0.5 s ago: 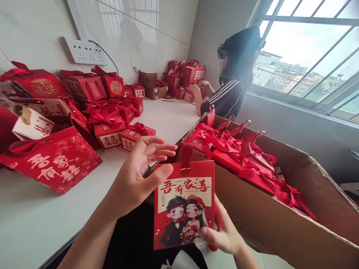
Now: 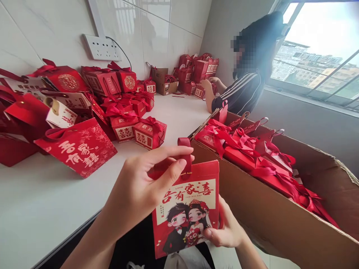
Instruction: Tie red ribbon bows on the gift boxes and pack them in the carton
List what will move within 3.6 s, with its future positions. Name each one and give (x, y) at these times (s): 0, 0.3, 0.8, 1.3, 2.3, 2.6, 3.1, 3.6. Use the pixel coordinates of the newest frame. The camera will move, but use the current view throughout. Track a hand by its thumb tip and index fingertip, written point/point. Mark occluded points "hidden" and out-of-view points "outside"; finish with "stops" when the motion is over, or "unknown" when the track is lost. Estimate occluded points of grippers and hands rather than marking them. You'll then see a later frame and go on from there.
red gift box with cartoon bride and groom: (186, 208) (191, 214) (194, 216) (198, 211) (209, 204) (218, 211) (269, 221) (338, 197)
left hand: (186, 164)/(190, 155) (190, 188)/(195, 158) (191, 197)/(198, 159) (202, 208)/(214, 173) (214, 160)/(211, 138) (226, 175)/(230, 141) (303, 178)/(316, 159) (243, 158)/(247, 163)

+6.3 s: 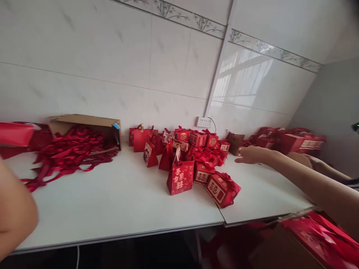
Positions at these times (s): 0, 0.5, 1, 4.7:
right hand: (236, 163)/(246, 161) (205, 149)/(209, 150) (183, 140)/(181, 142) (174, 200)/(168, 201)

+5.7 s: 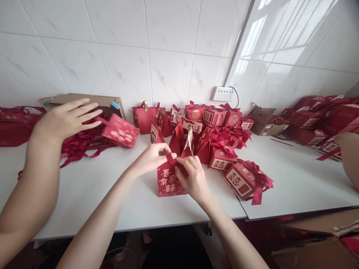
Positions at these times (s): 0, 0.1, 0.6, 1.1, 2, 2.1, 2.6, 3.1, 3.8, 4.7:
left hand: (174, 156)/(169, 159) (169, 164)/(168, 160) (178, 155)/(173, 153) (174, 156)/(177, 154) (177, 159)/(176, 154) (176, 157)/(173, 157) (173, 166)/(183, 154) (172, 165)/(182, 154) (173, 165)/(182, 153) (160, 167)/(153, 142)
right hand: (178, 166)/(173, 160) (179, 166)/(172, 159) (179, 165)/(174, 159) (180, 165)/(174, 159) (181, 164)/(176, 164) (181, 164)/(177, 165) (180, 165)/(177, 165) (181, 166)/(177, 167) (181, 166)/(180, 169) (189, 178)/(195, 158)

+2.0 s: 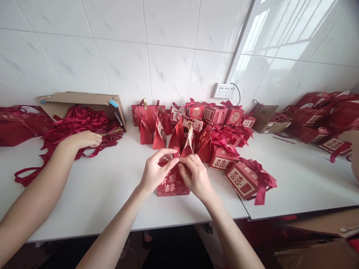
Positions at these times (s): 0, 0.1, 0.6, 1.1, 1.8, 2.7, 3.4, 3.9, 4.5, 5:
red floral gift box with gold calligraphy: (173, 179) (172, 179) (174, 180) (172, 180) (176, 182) (175, 181) (173, 187) (174, 186) (193, 182) (196, 187)
left hand: (177, 158)/(176, 154) (176, 156)/(173, 157) (172, 165)/(183, 153) (172, 164)/(183, 153) (173, 165)/(182, 152) (159, 167)/(152, 141) (172, 164)/(171, 167) (173, 164)/(169, 160) (182, 194)/(168, 161) (199, 216)/(185, 167)
right hand: (181, 163)/(176, 164) (181, 163)/(177, 164) (180, 165)/(177, 165) (181, 165)/(177, 167) (181, 166)/(180, 169) (189, 178)/(195, 157) (181, 167)/(179, 168) (181, 167)/(179, 165) (211, 183)/(208, 177) (198, 192)/(197, 185)

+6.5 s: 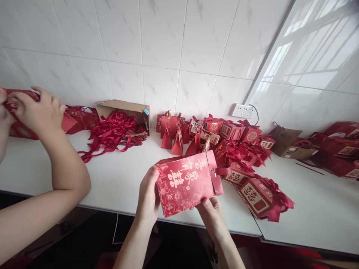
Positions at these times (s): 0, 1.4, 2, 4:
red floral gift box with gold calligraphy: (187, 183) (201, 182) (210, 198) (278, 263)
left hand: (158, 166)/(166, 162) (183, 171)/(179, 164) (201, 218)/(186, 189) outside/(241, 257)
right hand: (203, 197)/(197, 189) (223, 196)/(208, 191) (242, 193)/(238, 189) (344, 267)/(305, 233)

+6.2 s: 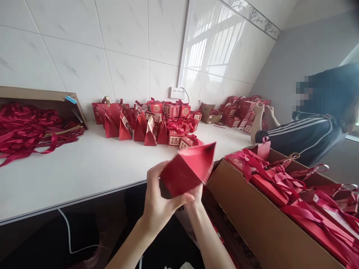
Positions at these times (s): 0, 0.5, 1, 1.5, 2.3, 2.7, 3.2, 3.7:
red floral gift box with gold calligraphy: (188, 169) (177, 168) (191, 196) stops
left hand: (188, 191)/(164, 159) (159, 160)/(165, 156) unknown
right hand: (193, 166)/(182, 163) (202, 166)/(193, 161) (214, 169)/(207, 170) (214, 175)/(217, 156) (201, 172)/(194, 161) (199, 165)/(201, 154) (200, 156)/(199, 157) (198, 158)/(194, 159)

